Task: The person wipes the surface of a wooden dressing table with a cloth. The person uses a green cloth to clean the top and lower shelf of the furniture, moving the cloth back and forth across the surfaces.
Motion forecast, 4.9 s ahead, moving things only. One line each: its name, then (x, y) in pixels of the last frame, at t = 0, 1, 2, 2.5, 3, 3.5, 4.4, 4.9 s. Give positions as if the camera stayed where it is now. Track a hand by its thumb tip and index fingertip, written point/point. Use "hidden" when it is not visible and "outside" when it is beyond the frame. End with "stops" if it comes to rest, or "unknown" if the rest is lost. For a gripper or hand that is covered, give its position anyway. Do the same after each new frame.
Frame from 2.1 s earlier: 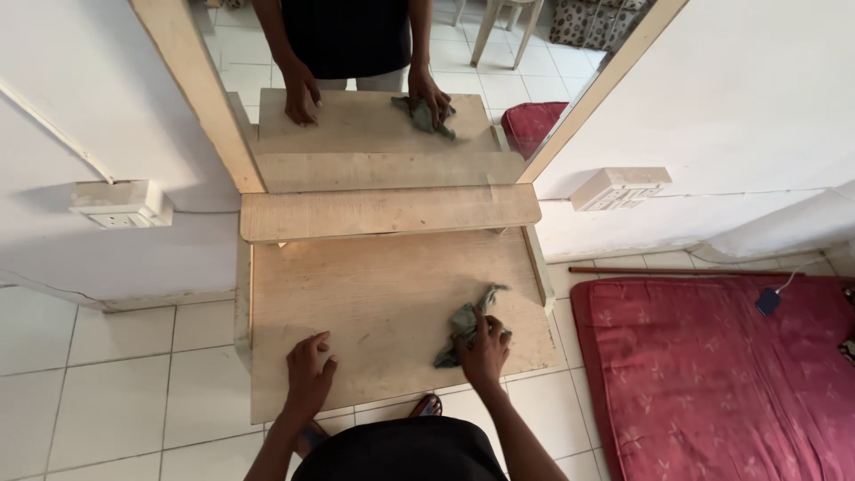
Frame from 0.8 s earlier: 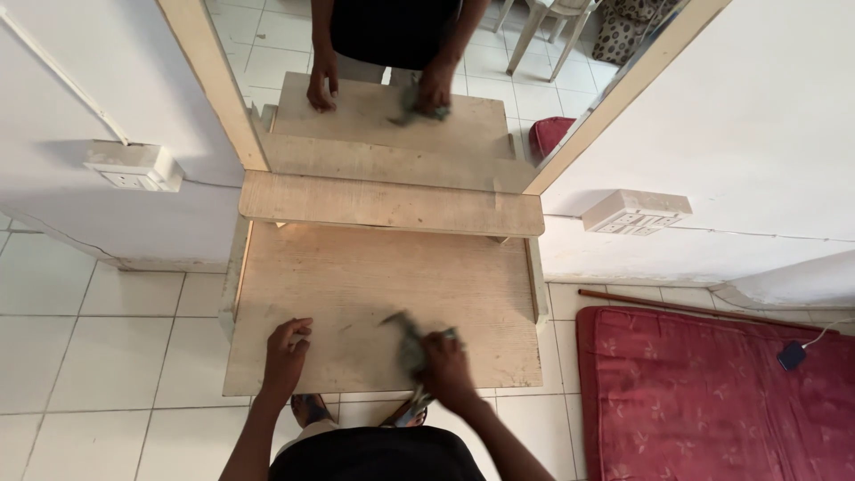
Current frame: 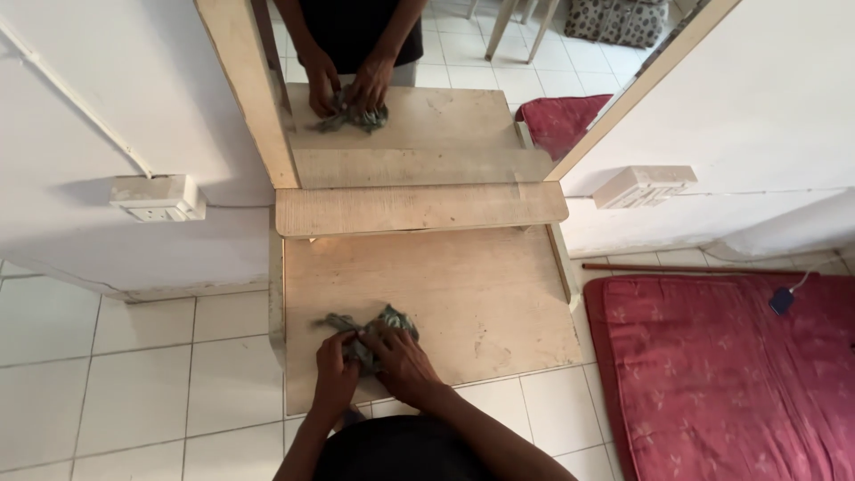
crumpled green cloth: (378, 334) (338, 303) (343, 324) (362, 288) (376, 359) (369, 254) (403, 356) (396, 251)
left hand: (355, 362)/(352, 335) (347, 329)/(333, 286) (348, 348)/(327, 302) (366, 305)/(344, 277) (379, 376)/(360, 343) (372, 268)/(349, 243) (397, 375)/(386, 341) (400, 266)/(378, 245)
right hand: (389, 367)/(371, 334) (428, 360)/(426, 340) (452, 359)/(450, 353) (458, 361)/(452, 354) (459, 362)/(453, 354) (461, 361)/(455, 352) (466, 359)/(459, 355) (492, 349)/(482, 342)

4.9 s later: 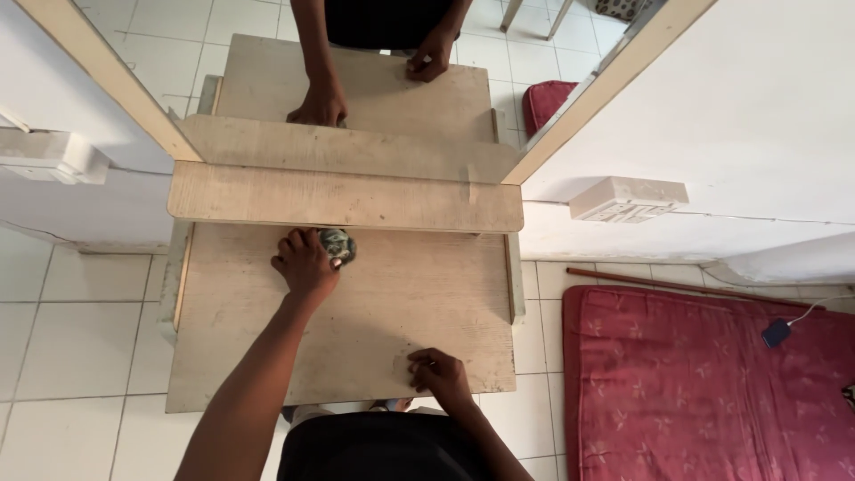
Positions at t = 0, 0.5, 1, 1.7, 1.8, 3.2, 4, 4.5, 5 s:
crumpled green cloth: (334, 247) (367, 383) (367, 266) (335, 367) (314, 317) (369, 318) (255, 276) (346, 319) (249, 315)
left hand: (337, 264)/(313, 238) (367, 395)/(358, 356) (369, 286)/(355, 252) (329, 386)/(332, 342) (316, 337)/(300, 301) (362, 341)/(350, 301) (263, 296)/(237, 267) (339, 341)/(346, 299) (251, 338)/(238, 310)
right hand: (417, 370)/(409, 361) (422, 361)/(415, 357) (423, 368)/(416, 360) (425, 371)/(418, 367) (424, 372)/(418, 367) (386, 366)/(392, 343) (410, 375)/(410, 366) (413, 372)/(413, 369) (413, 373)/(415, 374)

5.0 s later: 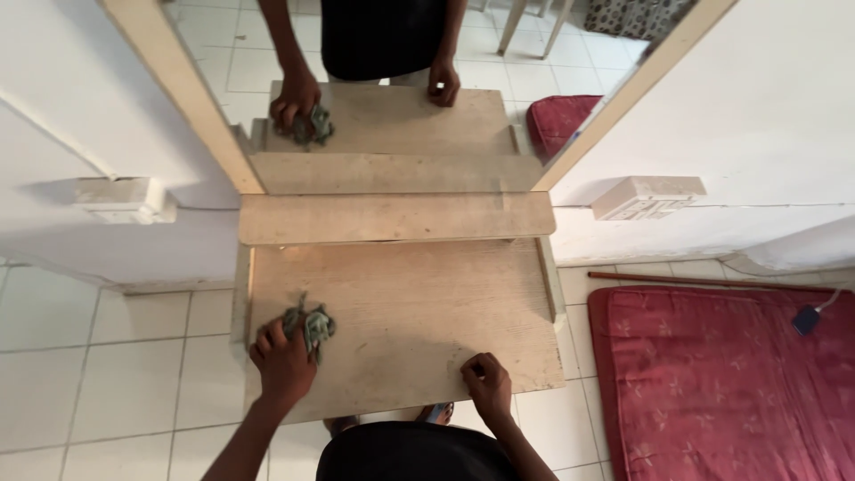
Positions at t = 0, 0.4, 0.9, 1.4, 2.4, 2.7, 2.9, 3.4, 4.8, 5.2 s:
crumpled green cloth: (311, 327) (374, 282) (345, 360) (360, 266) (337, 289) (419, 348) (425, 355) (416, 359) (368, 318) (451, 284)
left hand: (315, 349)/(302, 323) (380, 302)/(364, 283) (343, 388)/(341, 348) (369, 286)/(345, 258) (347, 314)/(326, 294) (416, 370)/(411, 332) (419, 392)/(414, 341) (407, 388)/(400, 339) (368, 385)/(314, 332) (363, 382)/(312, 330)
right hand: (468, 367)/(469, 369) (468, 376)/(465, 373) (464, 368)/(467, 369) (469, 373)/(468, 370) (460, 371)/(460, 362) (410, 394)/(428, 342) (405, 410)/(413, 347) (410, 400)/(406, 348) (385, 335)/(358, 308) (455, 298)/(448, 265)

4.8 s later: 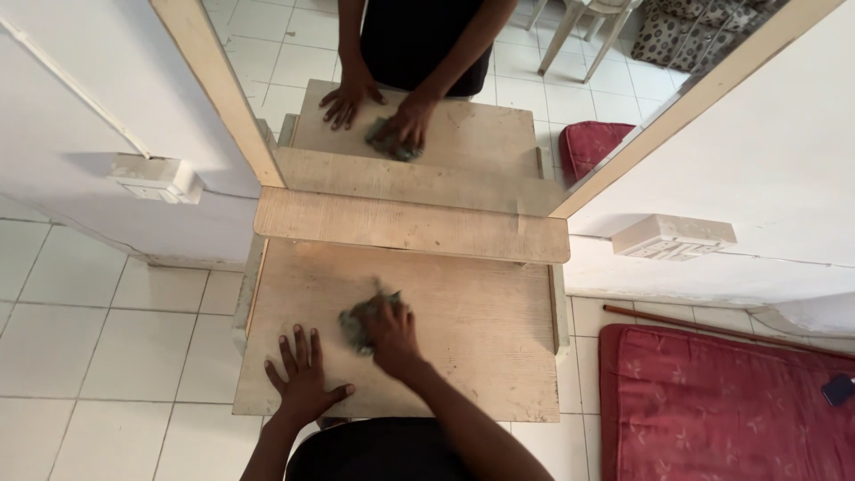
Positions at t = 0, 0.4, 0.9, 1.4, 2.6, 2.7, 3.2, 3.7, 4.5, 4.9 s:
crumpled green cloth: (366, 322) (454, 301) (486, 337) (462, 339) (526, 320) (526, 333) (525, 329) (523, 307) (479, 327) (403, 317)
left hand: (356, 389)/(312, 328) (353, 385)/(311, 325) (351, 382)/(308, 323) (352, 381)/(310, 324) (348, 385)/(309, 329) (349, 385)/(310, 329) (350, 384)/(311, 328) (353, 387)/(313, 331) (346, 385)/(310, 331) (333, 383)/(319, 332)
right hand: (381, 341)/(358, 311) (456, 316)/(454, 281) (477, 353)/(504, 327) (467, 355)/(465, 318) (518, 329)/(539, 304) (517, 343)/(541, 318) (516, 340)/(538, 315) (511, 314)/(532, 288) (472, 335)/(483, 307) (387, 329)/(409, 297)

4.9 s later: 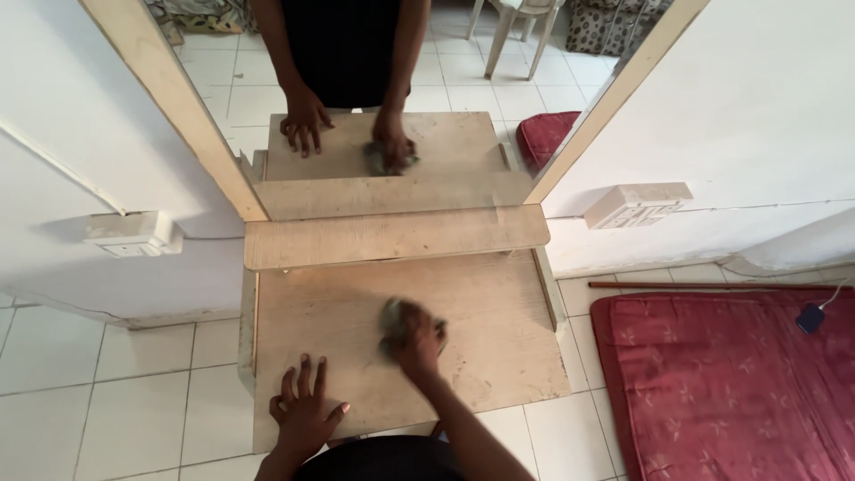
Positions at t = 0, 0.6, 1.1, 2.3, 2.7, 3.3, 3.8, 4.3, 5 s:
crumpled green cloth: (401, 327) (490, 316) (291, 322) (323, 342) (447, 303) (409, 361) (502, 335) (396, 363) (494, 357)
left hand: (346, 408)/(321, 360) (333, 409)/(320, 359) (330, 412)/(321, 377) (330, 413)/(314, 379) (346, 423)/(317, 382) (347, 427)/(314, 378) (340, 425)/(309, 375) (297, 412)/(285, 397) (303, 410)/(297, 402)
right hand: (388, 342)/(403, 306) (473, 330)/(492, 308) (287, 346)/(279, 324) (297, 387)/(296, 343) (438, 331)/(430, 299) (405, 390)/(395, 360) (487, 361)/(482, 331) (391, 392)/(384, 357) (463, 355)/(486, 332)

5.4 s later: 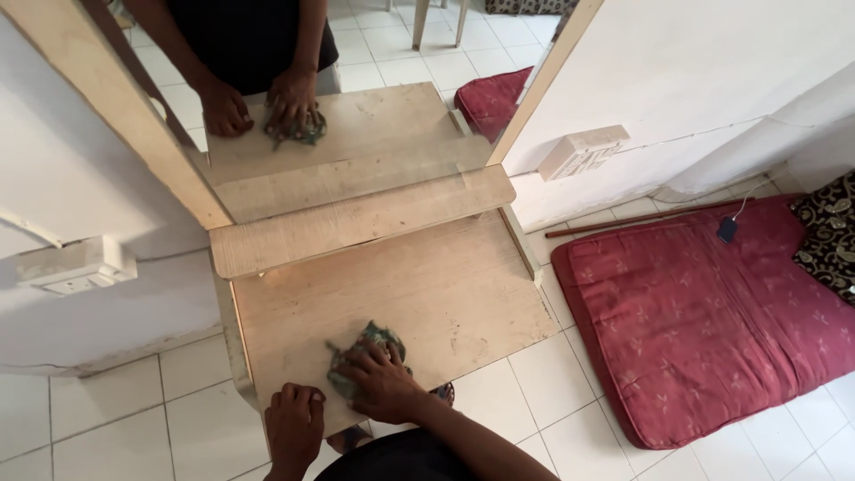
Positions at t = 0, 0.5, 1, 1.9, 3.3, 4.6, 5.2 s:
crumpled green cloth: (367, 358) (496, 314) (387, 355) (409, 324) (316, 298) (326, 351) (340, 371)
left hand: (316, 397)/(317, 398) (318, 392)/(317, 395) (319, 393)/(314, 393) (318, 396)/(312, 393) (257, 362)/(261, 356) (254, 376)/(259, 363) (258, 377)/(261, 365)
right hand: (356, 398)/(343, 362) (473, 328)/(477, 306) (382, 390)/(365, 363) (404, 349)/(401, 320) (296, 337)/(289, 305) (318, 392)/(297, 366) (333, 412)/(310, 381)

